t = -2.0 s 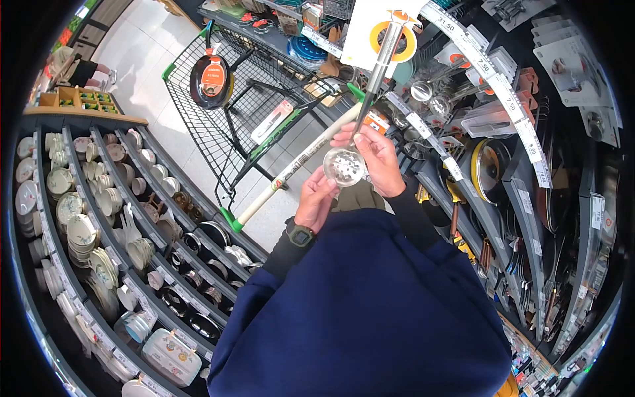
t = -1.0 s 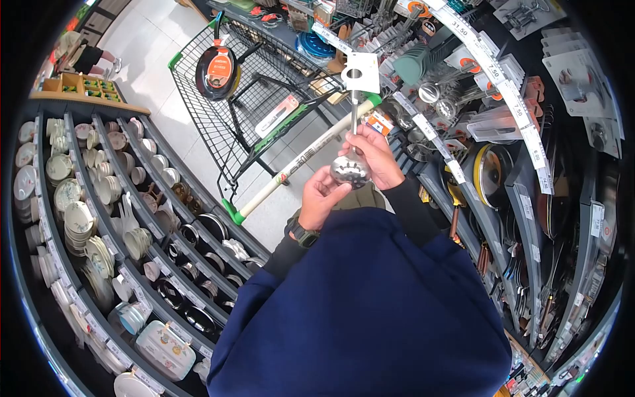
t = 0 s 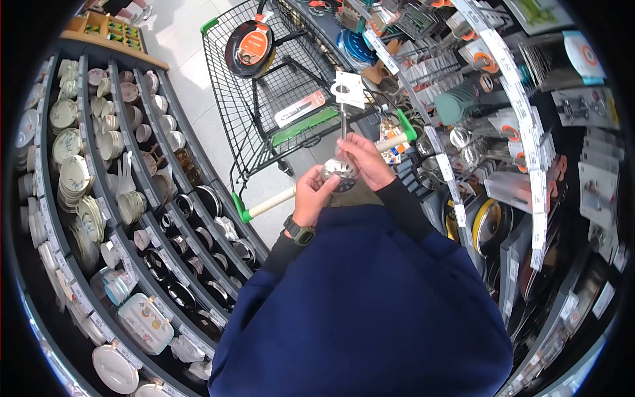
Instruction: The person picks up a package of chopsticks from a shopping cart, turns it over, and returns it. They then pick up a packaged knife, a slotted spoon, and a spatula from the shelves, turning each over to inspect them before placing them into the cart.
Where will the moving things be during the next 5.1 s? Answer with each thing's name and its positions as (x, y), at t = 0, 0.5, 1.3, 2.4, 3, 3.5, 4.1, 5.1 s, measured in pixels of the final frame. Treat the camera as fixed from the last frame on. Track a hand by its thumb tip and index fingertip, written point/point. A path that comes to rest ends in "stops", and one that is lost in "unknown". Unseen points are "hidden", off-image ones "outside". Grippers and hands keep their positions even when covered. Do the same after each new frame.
steel slotted spoon with card label: (344, 131) (318, 114) (296, 96) (295, 105) (299, 94) stops
steel ladle with card label: hidden hidden hidden hidden hidden (492, 127) (482, 138) (452, 146)
left hand: (336, 176)/(336, 171) (331, 131)/(325, 127) (276, 124)/(280, 127) (267, 113)/(267, 114) (294, 84)/(296, 85) (399, 134)/(401, 133) (439, 186)/(442, 183) (410, 193)/(412, 185)
right hand: (341, 140)/(342, 146) (326, 120)/(320, 129) (291, 113)/(291, 117) (329, 134)/(327, 127) (322, 138)/(321, 132) (471, 142)/(473, 147) (475, 144)/(477, 146) (440, 158)/(439, 155)

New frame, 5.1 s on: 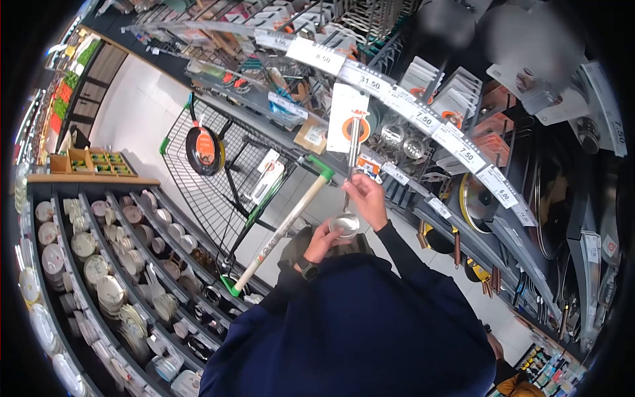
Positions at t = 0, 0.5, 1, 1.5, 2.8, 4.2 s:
steel ladle with card label: (351, 169) (325, 172) (297, 171) (294, 170) (317, 176) (326, 190)
left hand: (341, 228)/(345, 218) (336, 238)/(339, 225) (319, 231)/(318, 216) (318, 239)/(311, 212) (307, 223)/(315, 222) (306, 234)/(330, 233)
right hand: (347, 185)/(347, 183) (329, 189)/(323, 185) (312, 196)/(303, 192) (306, 193)/(297, 188) (323, 183)/(310, 186) (329, 195)/(321, 203)

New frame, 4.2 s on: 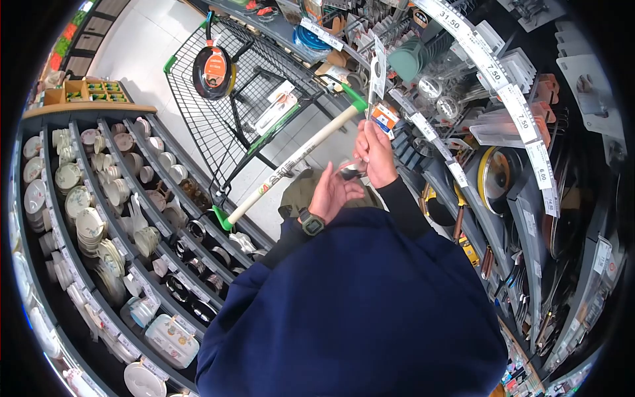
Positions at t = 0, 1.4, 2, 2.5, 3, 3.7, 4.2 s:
steel ladle with card label: (369, 114) (294, 104) (229, 103) (258, 105) (261, 106) (257, 95) (251, 72)
left hand: (331, 163)/(358, 168) (275, 169)/(286, 159) (225, 128)/(230, 129) (247, 126)/(249, 124) (248, 133)/(249, 129) (245, 120)/(246, 121) (240, 142)/(240, 131)
right hand: (370, 122)/(358, 129) (296, 112)/(290, 121) (309, 98)/(312, 101) (307, 94)/(309, 94) (303, 86)/(303, 86) (300, 76)/(302, 76) (302, 70)/(304, 70)

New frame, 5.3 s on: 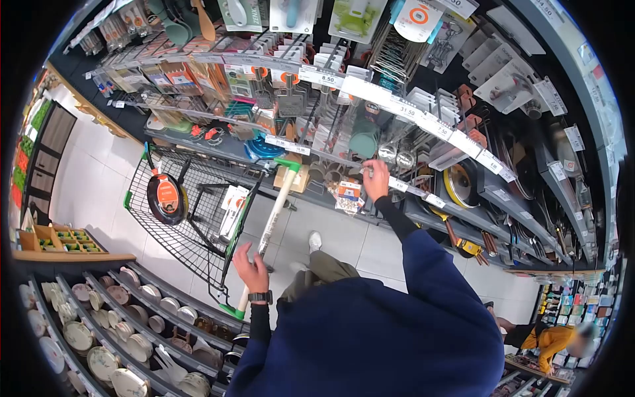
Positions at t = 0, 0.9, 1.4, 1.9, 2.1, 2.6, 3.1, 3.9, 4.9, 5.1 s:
green silicone spatula with gray handle: (371, 124) (365, 151) (360, 177) (346, 177) (336, 181) (299, 175) (291, 176) (282, 181) (301, 178) (305, 178)
left hand: (256, 254)/(249, 244) (272, 218)/(264, 204) (350, 208)/(347, 200) (337, 193)/(349, 200) (331, 196)/(343, 203) (299, 186)/(308, 183) (283, 176)/(295, 172) (279, 183)/(290, 180) (295, 182)/(303, 177) (299, 182)/(307, 177)
right hand: (367, 171)/(367, 165) (366, 156)/(372, 156) (352, 193)/(357, 191) (345, 185)/(350, 187) (336, 187)/(338, 190) (328, 209)/(324, 210) (326, 222)/(322, 228) (324, 225)/(323, 230) (334, 220)/(328, 218) (337, 222)/(331, 221)

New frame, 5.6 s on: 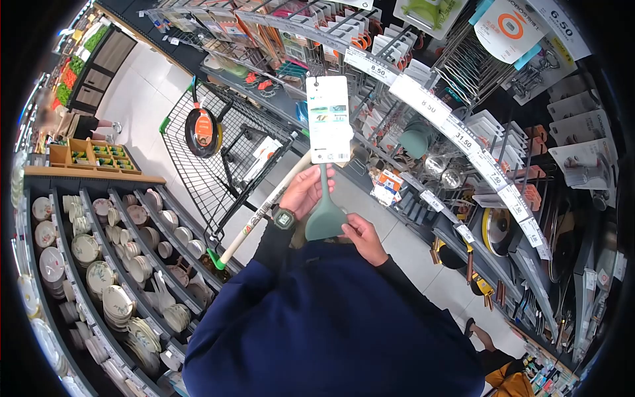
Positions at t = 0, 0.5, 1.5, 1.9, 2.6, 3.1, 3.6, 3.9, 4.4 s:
green silicone spatula with gray handle: (324, 167) (334, 164) (300, 167) (206, 164) (239, 162) (251, 164) (259, 163) stops
left hand: (317, 170)/(329, 165) (329, 165)/(336, 160) (295, 163)/(299, 159) (209, 167)/(208, 165) (241, 164)/(241, 161) (251, 167)/(251, 167) (257, 168)/(259, 166) (257, 165)/(256, 164) (230, 154)/(234, 150)
right hand: (343, 226)/(338, 223) (356, 216)/(348, 204) (321, 218)/(319, 217) (263, 226)/(267, 227) (268, 140)/(277, 148) (276, 137)/(279, 145) stops

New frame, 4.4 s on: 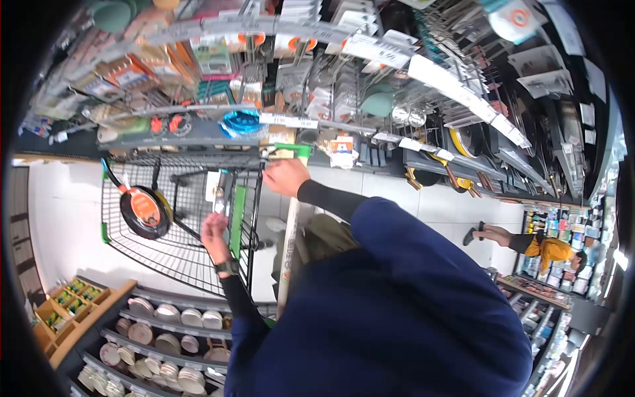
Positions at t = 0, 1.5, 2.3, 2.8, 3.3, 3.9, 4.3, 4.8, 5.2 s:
green silicone spatula with gray handle: (385, 87) (395, 160) (364, 184) (352, 183) (348, 167) (355, 160) (345, 157) (339, 164) (341, 167)
left hand: (215, 220)/(215, 213) (382, 190)/(383, 185) (382, 186)/(383, 179) (372, 183)/(374, 170) (368, 168)/(375, 164) (374, 159)/(376, 146) (367, 161)/(371, 149) (360, 169)/(362, 156) (360, 172)/(363, 160)
right hand: (266, 175)/(276, 178) (416, 169)/(413, 166) (389, 213)/(388, 187) (380, 230)/(375, 212) (388, 225)/(378, 207) (416, 202)/(401, 200) (408, 210)/(400, 211) (403, 217)/(407, 220) (393, 233)/(386, 239)

